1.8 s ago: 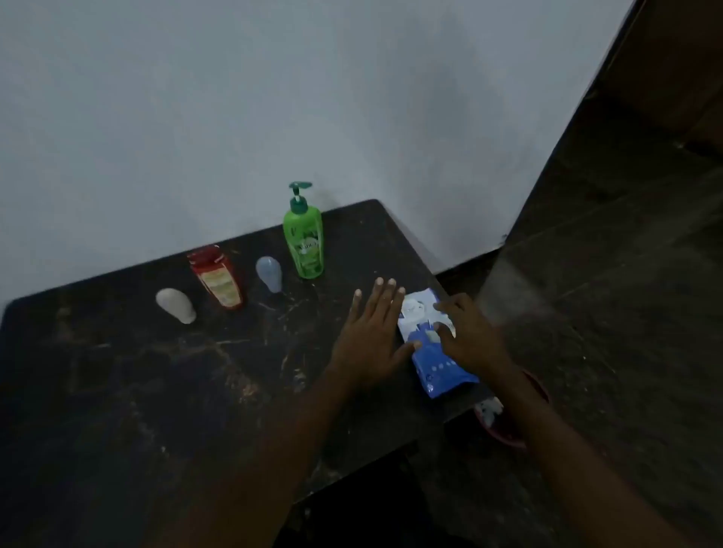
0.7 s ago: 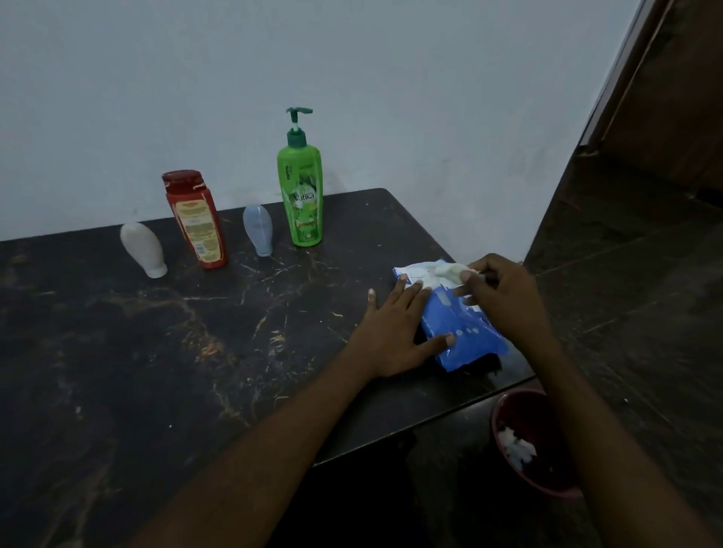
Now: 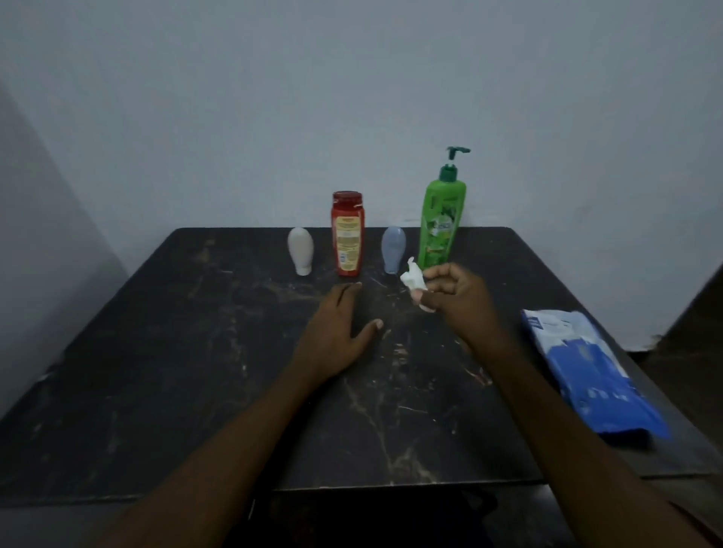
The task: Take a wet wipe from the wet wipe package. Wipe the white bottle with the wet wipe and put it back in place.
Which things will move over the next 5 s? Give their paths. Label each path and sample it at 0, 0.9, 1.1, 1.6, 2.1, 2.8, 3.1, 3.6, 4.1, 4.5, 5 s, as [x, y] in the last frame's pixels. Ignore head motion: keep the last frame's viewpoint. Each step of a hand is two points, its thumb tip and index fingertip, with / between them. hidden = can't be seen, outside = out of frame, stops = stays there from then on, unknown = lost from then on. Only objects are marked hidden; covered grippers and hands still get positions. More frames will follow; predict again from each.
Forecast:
white wet wipe: [416, 281] [357, 293] [357, 294] [373, 312] [410, 370] [422, 371] [416, 371] [414, 384] [402, 380] [392, 383] [388, 392]
small white bottle: [300, 250] [302, 246] [306, 246] [312, 292] [378, 355] [384, 365] stops
left hand: [383, 318]/[359, 281] [319, 265]/[289, 227] [318, 265]/[300, 219] [335, 298]/[293, 263] [407, 371]/[363, 312] [387, 388]/[378, 349] [370, 388]/[365, 351] [369, 390]/[362, 366] [370, 388]/[358, 369] stops
right hand: [415, 295]/[423, 280] [354, 290]/[354, 282] [354, 290]/[353, 283] [369, 310]/[366, 303] [407, 373]/[403, 355] [417, 377]/[415, 356] [423, 366]/[417, 355] [406, 382]/[401, 370] [393, 376]/[388, 370] [382, 381]/[382, 368] [376, 384]/[373, 371]

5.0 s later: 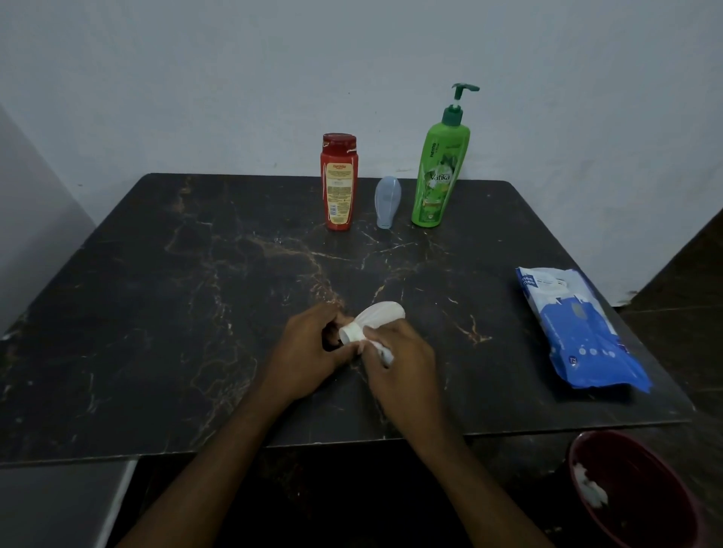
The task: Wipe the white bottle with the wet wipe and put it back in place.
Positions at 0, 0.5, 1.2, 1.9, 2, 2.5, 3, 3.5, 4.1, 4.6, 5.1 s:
white wet wipe: [382, 350] [383, 349] [399, 336] [389, 345] [396, 337] [394, 340] [386, 347] [396, 340] [411, 328] [419, 323] [417, 325]
right hand: [370, 342]/[366, 329] [373, 338]/[368, 328] [387, 329]/[385, 320] [371, 340]/[368, 327] [383, 329]/[381, 321] [379, 332]/[378, 323] [367, 339]/[363, 327] [380, 330]/[378, 323] [403, 319]/[402, 313] [414, 310]/[413, 310] [411, 313]/[408, 309]

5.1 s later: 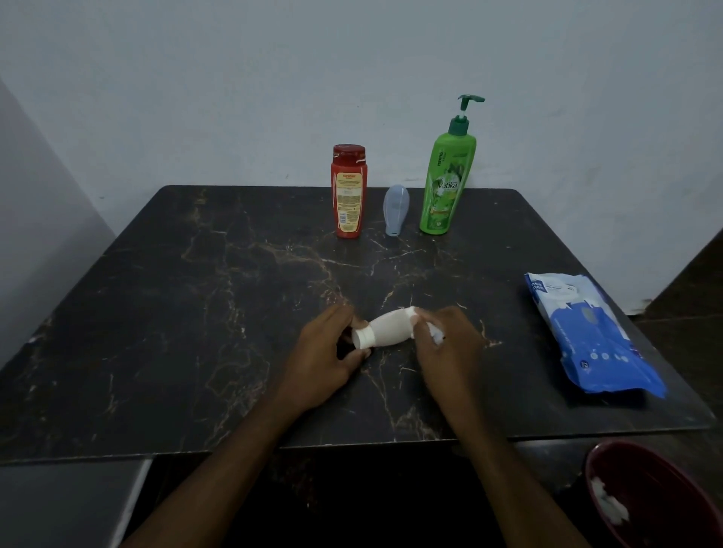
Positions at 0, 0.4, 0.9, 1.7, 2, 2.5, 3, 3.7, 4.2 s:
white wet wipe: [427, 328] [397, 344] [397, 352] [380, 329] [427, 326] [420, 334] [393, 349] [392, 349] [421, 332]
small white bottle: [386, 329] [377, 332] [372, 337] [374, 335] [386, 328] [380, 328] [382, 323] [382, 326] [384, 329]
left hand: [367, 351]/[363, 328] [366, 352]/[366, 334] [367, 348]/[368, 335] [363, 350]/[371, 332] [352, 341]/[365, 328] [370, 340]/[365, 315] [371, 346]/[367, 316] stops
right hand: [420, 317]/[418, 312] [387, 329]/[379, 323] [383, 332]/[374, 320] [389, 333]/[379, 316] [426, 321]/[418, 309] [415, 327]/[409, 317] [381, 338]/[378, 331] [379, 338]/[378, 334] [414, 324]/[410, 323]

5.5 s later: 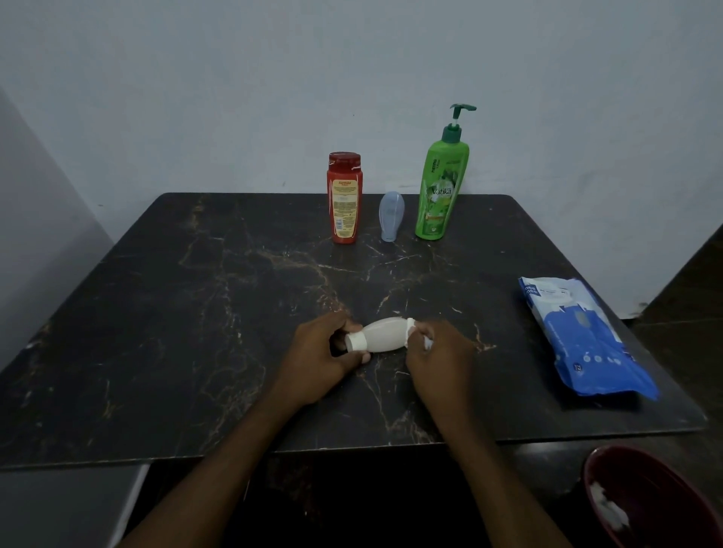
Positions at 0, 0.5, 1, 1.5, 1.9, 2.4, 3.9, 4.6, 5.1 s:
white wet wipe: [418, 334] [417, 336] [413, 335] [394, 356] [409, 323] [411, 321] [403, 335] [388, 319] [433, 322]
small white bottle: [381, 336] [381, 336] [384, 337] [369, 343] [387, 337] [387, 335] [382, 311] [374, 325] [382, 319]
left hand: [368, 357]/[360, 334] [368, 358]/[363, 333] [366, 355]/[365, 333] [366, 345]/[365, 339] [359, 350]/[368, 338] [359, 350]/[366, 336] [372, 336]/[351, 328] [362, 329]/[360, 322] [357, 328]/[356, 310]
right hand: [418, 329]/[414, 333] [413, 329]/[408, 330] [407, 328]/[402, 325] [381, 339]/[371, 322] [417, 324]/[406, 312] [418, 325]/[408, 316] [401, 321]/[392, 333] [403, 338]/[391, 308] [435, 319]/[429, 310]

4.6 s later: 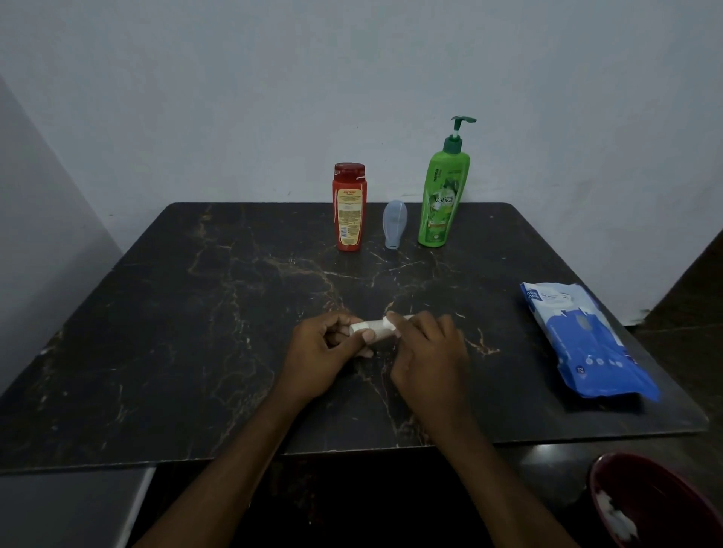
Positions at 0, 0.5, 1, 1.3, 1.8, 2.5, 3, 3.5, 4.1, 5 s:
white wet wipe: [392, 323] [436, 326] [396, 341] [393, 346] [419, 333] [392, 331] [397, 326] [401, 341] [400, 340] [420, 338]
small white bottle: [378, 329] [387, 323] [376, 350] [369, 353] [373, 340] [374, 340] [378, 345] [378, 344] [382, 340] [376, 332]
left hand: [368, 334]/[365, 326] [362, 332]/[361, 314] [358, 329]/[358, 304] [363, 328]/[362, 328] [370, 356]/[376, 318] [386, 356]/[375, 335] [385, 359]/[374, 345] [371, 356]/[367, 346] [368, 365]/[377, 338] [364, 351]/[368, 335]
right hand: [407, 342]/[395, 313] [438, 324]/[432, 315] [398, 339]/[390, 329] [389, 343]/[382, 338] [414, 327]/[410, 316] [393, 321]/[396, 321] [396, 322]/[397, 317] [398, 338]/[391, 329] [402, 346]/[393, 328] [421, 327]/[412, 324]

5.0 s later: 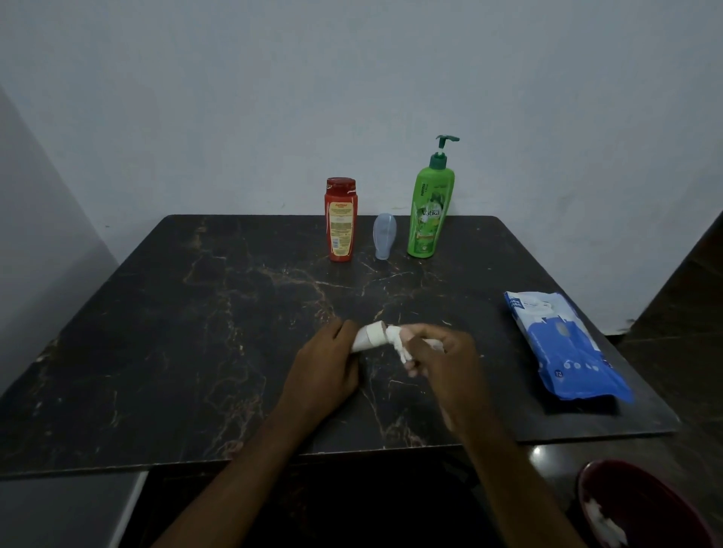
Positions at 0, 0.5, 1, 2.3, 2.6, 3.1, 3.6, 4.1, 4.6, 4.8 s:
white wet wipe: [406, 342] [380, 338] [407, 337] [401, 346] [402, 345] [396, 355] [397, 339] [408, 348] [402, 336] [389, 322]
small white bottle: [365, 338] [352, 340] [354, 342] [356, 350] [356, 349] [356, 350] [358, 352] [360, 349] [358, 341] [335, 316]
left hand: [353, 357]/[357, 341] [365, 353]/[358, 342] [359, 360]/[353, 356] [363, 368]/[357, 364] [362, 367]/[359, 361] [361, 364]/[356, 362] [362, 366]/[359, 363] [361, 365]/[356, 362] [357, 359]/[355, 335] [332, 327]/[334, 303]
right hand: [407, 332]/[397, 329] [389, 348]/[376, 329] [402, 335]/[399, 329] [386, 348]/[384, 346] [387, 339]/[381, 337] [388, 349]/[386, 345] [384, 333]/[378, 326] [400, 340]/[398, 340] [390, 330]/[386, 330] [385, 312]/[381, 314]

